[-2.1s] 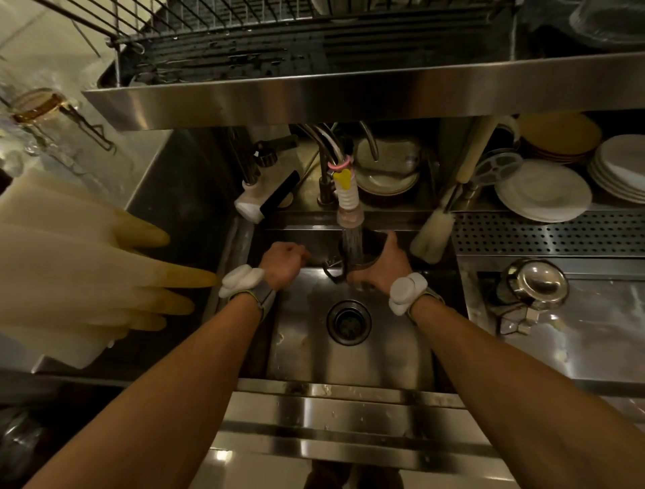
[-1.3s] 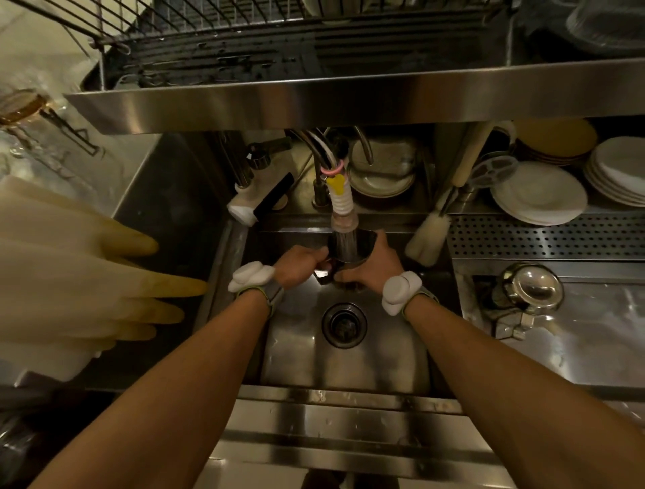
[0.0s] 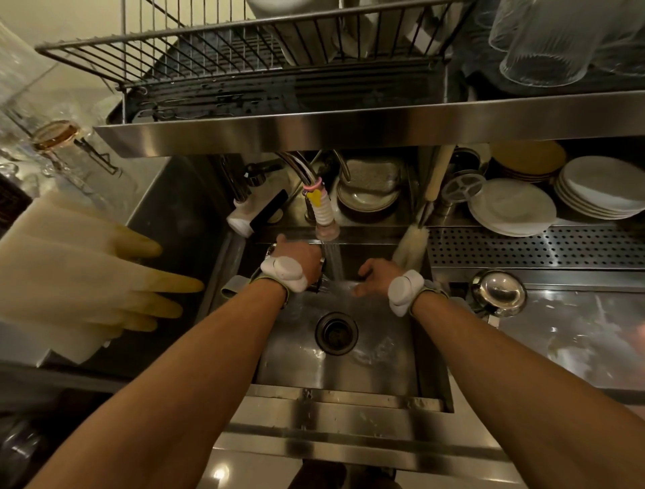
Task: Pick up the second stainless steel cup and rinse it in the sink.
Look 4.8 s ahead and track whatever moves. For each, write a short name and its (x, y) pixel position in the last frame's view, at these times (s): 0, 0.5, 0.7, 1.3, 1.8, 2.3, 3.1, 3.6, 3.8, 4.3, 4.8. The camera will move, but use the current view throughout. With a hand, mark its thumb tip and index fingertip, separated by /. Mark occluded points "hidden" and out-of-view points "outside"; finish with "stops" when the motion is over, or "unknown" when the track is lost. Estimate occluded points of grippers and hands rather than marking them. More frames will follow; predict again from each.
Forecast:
tall stainless steel cup with handle: (302, 270) (306, 272) (328, 279) (344, 277) (339, 271) (330, 282) (336, 264) (333, 262) (334, 267) (338, 260) (337, 268)
left hand: (318, 263)/(312, 265) (322, 259)/(314, 258) (327, 255)/(328, 266) (305, 244)/(316, 268) (329, 250)/(336, 261) (339, 273)/(332, 272) (335, 246)/(336, 259) (331, 238)/(333, 259) (305, 232)/(323, 255) (293, 236)/(313, 262) (325, 244)/(324, 260)
right hand: (349, 291)/(360, 272) (350, 290)/(361, 273) (343, 296)/(360, 272) (335, 275)/(364, 271) (344, 267)/(359, 270) (338, 260)/(339, 266) (347, 246)/(352, 259) (347, 253)/(347, 257) (319, 271)/(346, 264) (324, 258)/(356, 255) (353, 256)/(348, 267)

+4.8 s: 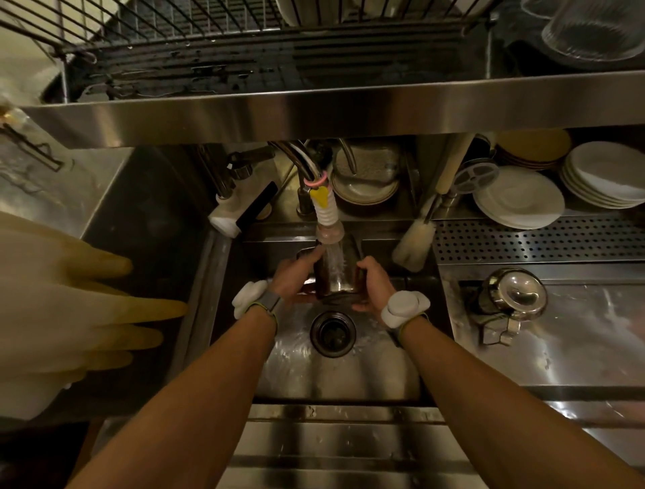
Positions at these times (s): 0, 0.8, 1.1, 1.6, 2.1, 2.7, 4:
tall stainless steel cup with handle: (338, 270) (324, 272) (329, 275) (329, 270) (336, 262) (337, 270) (327, 277)
left hand: (324, 245)/(323, 261) (313, 247)/(323, 266) (330, 248)/(329, 269) (327, 240)/(334, 263) (325, 233)/(345, 264) (301, 255)/(307, 292) (287, 242)/(281, 268)
right hand: (355, 257)/(349, 268) (328, 251)/(325, 269) (343, 256)/(333, 264) (358, 247)/(346, 260) (340, 246)/(345, 248) (319, 290)/(351, 249) (317, 299)/(340, 255)

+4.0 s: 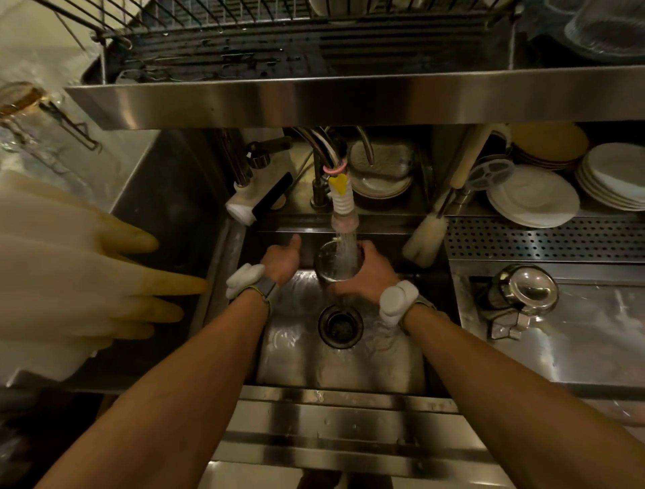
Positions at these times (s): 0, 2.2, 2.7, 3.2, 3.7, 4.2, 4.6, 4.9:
tall stainless steel cup with handle: (339, 266) (348, 256) (348, 261) (360, 267) (353, 276) (348, 269) (334, 280) (351, 277)
left hand: (301, 231)/(293, 257) (296, 169)/(282, 149) (289, 172)/(267, 133) (329, 262)/(323, 272) (351, 259)/(354, 254) (358, 259)/(360, 275) (359, 273)/(346, 280) (348, 255)/(349, 262)
right hand: (329, 287)/(353, 245) (332, 275)/(361, 232) (334, 283)/(358, 240) (342, 289)/(371, 257) (338, 299)/(364, 243) (329, 283)/(355, 237) (333, 308)/(349, 237) (350, 312)/(364, 250)

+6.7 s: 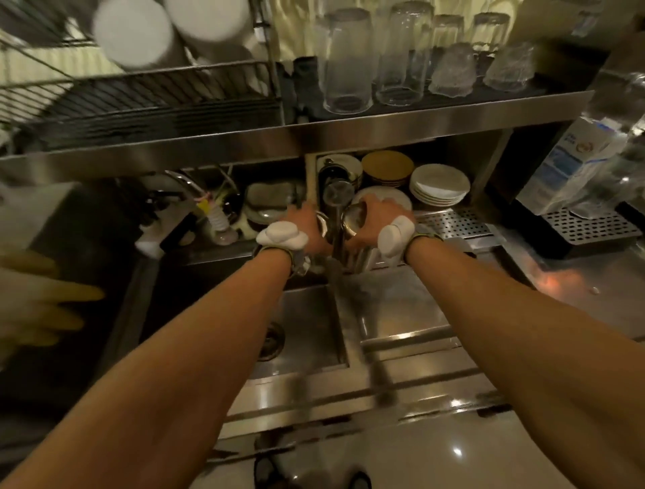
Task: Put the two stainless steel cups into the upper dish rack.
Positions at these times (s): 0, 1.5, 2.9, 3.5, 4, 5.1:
tall stainless steel cup with handle: (358, 237) (273, 274) (267, 291) (224, 200) outside outside
short stainless steel cup with angular handle: (313, 234) (194, 286) (213, 305) (132, 213) outside outside
left hand: (331, 250)/(308, 211) (217, 298)/(196, 271) (229, 319)/(218, 286) (149, 211)/(142, 161) outside outside
right hand: (339, 248)/(358, 206) (258, 298)/(270, 258) (260, 316)/(266, 270) (186, 200)/(208, 146) outside outside

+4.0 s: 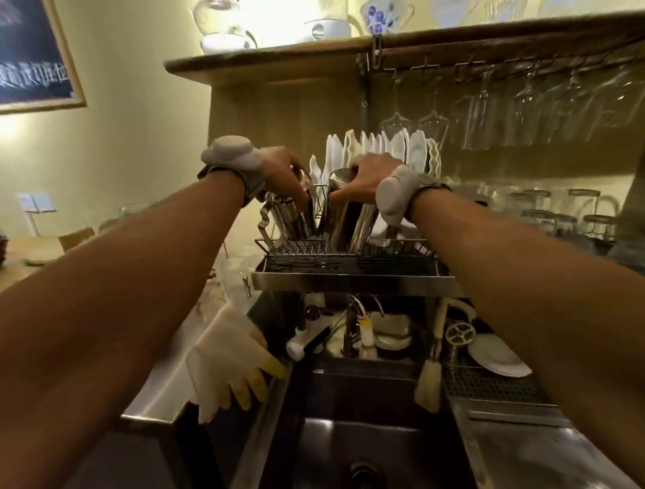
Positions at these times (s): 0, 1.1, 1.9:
tall stainless steel cup with handle: (349, 212) (305, 214) hidden
left hand: (306, 199)/(307, 173) (280, 237)/(284, 197) (294, 231)/(292, 199)
right hand: (334, 202)/(356, 194) (293, 224)/(319, 184) (291, 234)/(315, 200)

